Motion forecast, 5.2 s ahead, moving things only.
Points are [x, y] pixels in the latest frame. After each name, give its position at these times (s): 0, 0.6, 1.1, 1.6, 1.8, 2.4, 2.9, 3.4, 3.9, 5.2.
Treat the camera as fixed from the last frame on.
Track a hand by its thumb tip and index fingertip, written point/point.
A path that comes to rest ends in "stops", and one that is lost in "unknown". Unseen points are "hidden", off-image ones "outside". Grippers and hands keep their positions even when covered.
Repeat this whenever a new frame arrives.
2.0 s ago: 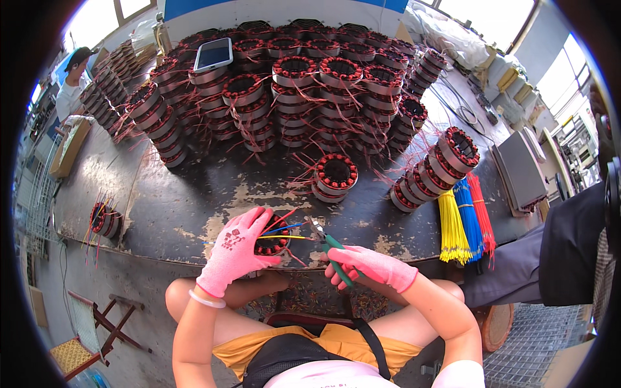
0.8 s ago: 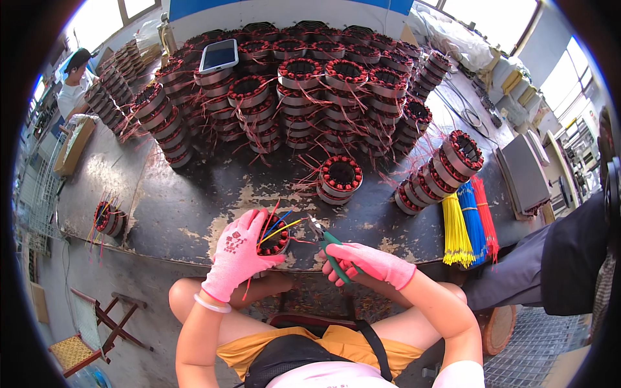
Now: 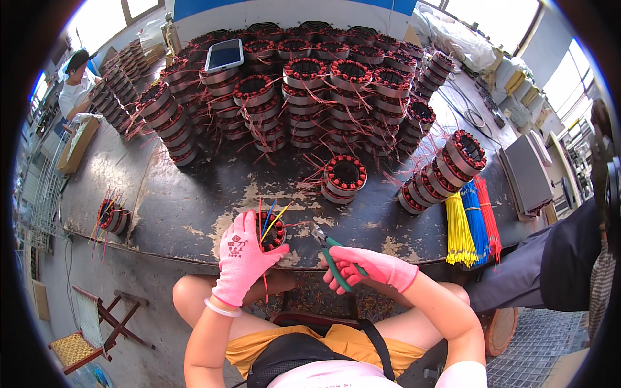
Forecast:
stator with red, blue and yellow leads: [267, 233] [267, 233] [163, 250] [151, 271] [134, 252] [103, 208] stops
green-handled cutting pliers: [329, 249] [328, 242] [230, 208] [212, 197] stops
left hand: [280, 248]/[250, 212] [283, 250]/[250, 211] [184, 262]/[145, 238] [168, 281]/[140, 254] [150, 268]/[120, 240] [113, 214]/[95, 193] [116, 222]/[98, 192] stops
right hand: [333, 249]/[323, 267] [326, 243]/[321, 254] [228, 224]/[244, 192] [282, 248]/[280, 217] [300, 253]/[295, 225] [305, 267]/[298, 243] unknown

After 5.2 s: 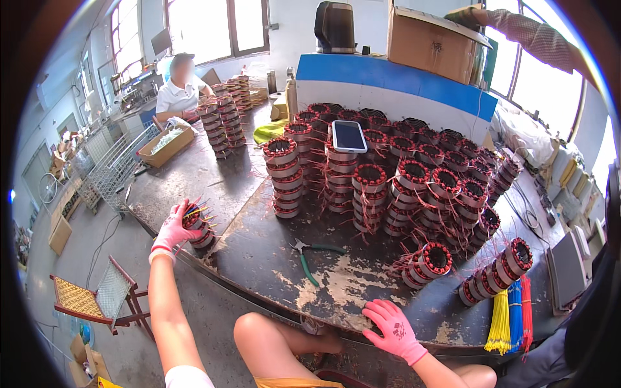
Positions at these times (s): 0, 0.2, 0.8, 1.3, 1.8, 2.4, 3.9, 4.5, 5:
stator with red windings: [435, 259] [435, 259] [435, 259] [435, 259] [435, 259] [435, 259] [378, 314] [375, 313] [365, 313]
left hand: [199, 236]/[185, 198] [200, 236]/[185, 197] [201, 238]/[188, 199] [227, 226]/[219, 206] [357, 296]/[359, 287] [345, 292]/[349, 286] [382, 335]/[389, 319] [369, 333]/[380, 323] [366, 334]/[372, 315]
right hand: [364, 331]/[366, 310] [366, 332]/[367, 311] [368, 332]/[368, 311] [367, 330]/[368, 311] [360, 331]/[362, 310] [459, 322]/[464, 310] [401, 309]/[400, 301] [405, 294]/[398, 288] [395, 301]/[384, 293]

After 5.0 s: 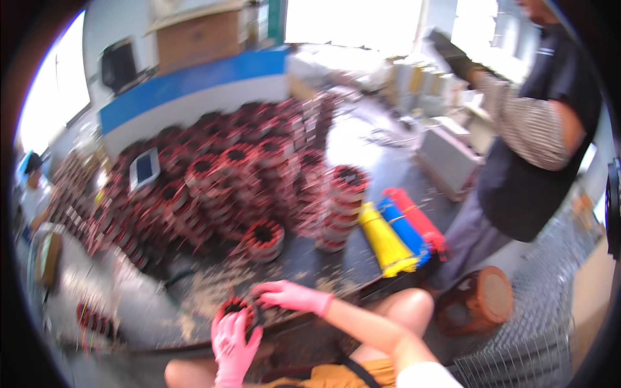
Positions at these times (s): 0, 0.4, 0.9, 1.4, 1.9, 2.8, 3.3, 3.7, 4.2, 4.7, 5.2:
stator with red windings: [236, 315] [231, 314] [233, 314] [254, 307] [266, 303] [266, 302] [266, 302] [265, 301] [265, 305] stops
yellow lead wire: hidden hidden hidden hidden hidden hidden hidden [379, 240] [352, 271] [284, 326] [295, 319]
left hand: [256, 330]/[244, 313] [250, 324]/[243, 309] [252, 318]/[247, 307] [260, 325]/[261, 316] [269, 323]/[272, 315] [282, 313]/[279, 296] [282, 313]/[279, 296] [280, 312]/[278, 296] [302, 326]/[296, 306] [301, 326]/[309, 319] [303, 321]/[304, 316]
right hand: [261, 288]/[250, 286] [246, 274]/[236, 268] [292, 283]/[282, 285] [408, 248]/[416, 253] [391, 256]/[398, 254] [401, 242]/[403, 244] [400, 239]/[402, 237] [397, 256]/[397, 259] [386, 309]/[382, 307] [416, 263]/[430, 253] [399, 254]/[409, 244]

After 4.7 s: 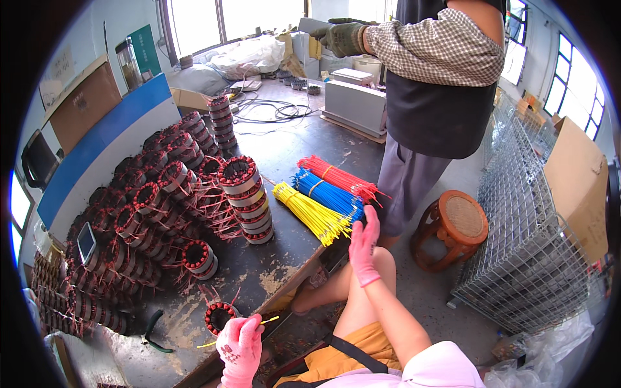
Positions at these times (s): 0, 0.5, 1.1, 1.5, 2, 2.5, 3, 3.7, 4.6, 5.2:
yellow lead wire: [239, 333] [247, 323] [227, 327] [215, 329] [202, 331] [212, 330] stops
left hand: [257, 327]/[256, 319] [254, 322]/[253, 317] [249, 321]/[246, 313] [244, 318]/[240, 312] [201, 314]/[198, 307] [216, 315]/[210, 305] [218, 313]/[211, 304] [214, 318]/[209, 308] [216, 314]/[209, 307] [222, 314]/[215, 307]
right hand: [353, 222]/[364, 206] [333, 220]/[338, 206] [295, 35]/[311, 33] [293, 31]/[293, 38] [237, 298]/[225, 289] [253, 325]/[257, 317] [221, 297]/[229, 300] [244, 321]/[248, 315] [230, 304]/[231, 308] [236, 313]/[233, 311]

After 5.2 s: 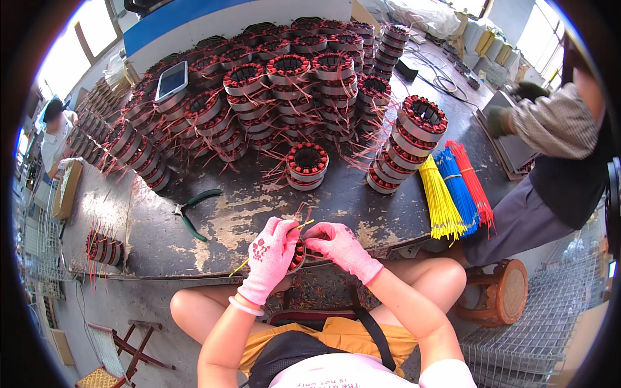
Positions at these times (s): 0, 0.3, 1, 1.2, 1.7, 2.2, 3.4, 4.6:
left hand: [294, 236]/[293, 225] [294, 237]/[294, 229] [305, 245]/[306, 238] [309, 246]/[307, 240] [311, 249]/[309, 242] [309, 251]/[310, 243] [311, 253]/[312, 244] [311, 253]/[314, 246]
right hand: [307, 242]/[304, 237] [318, 243]/[318, 239] [320, 240]/[317, 234] [318, 237]/[317, 234] [323, 251]/[318, 229] [322, 254]/[320, 241] [322, 245]/[325, 244] [324, 247]/[330, 238]

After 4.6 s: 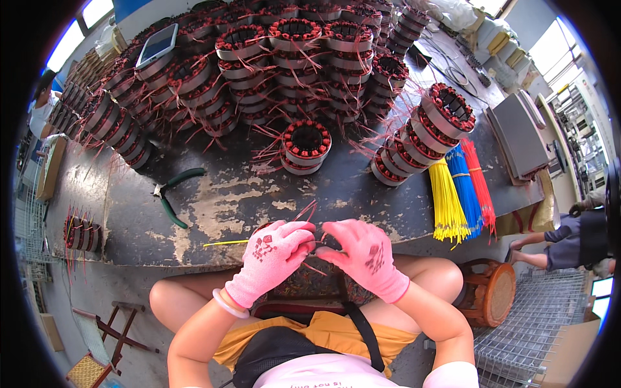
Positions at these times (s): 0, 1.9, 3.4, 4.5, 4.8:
blue lead wire: hidden hidden [441, 224] [298, 239] [262, 249]
left hand: [305, 247]/[309, 240] [289, 234]/[297, 221] [363, 282]/[375, 252] [363, 278]/[379, 271] [357, 285]/[353, 280]
right hand: [321, 242]/[327, 232] [316, 246]/[319, 240] [445, 284]/[456, 286] [379, 276]/[376, 271] [369, 270]/[369, 262]

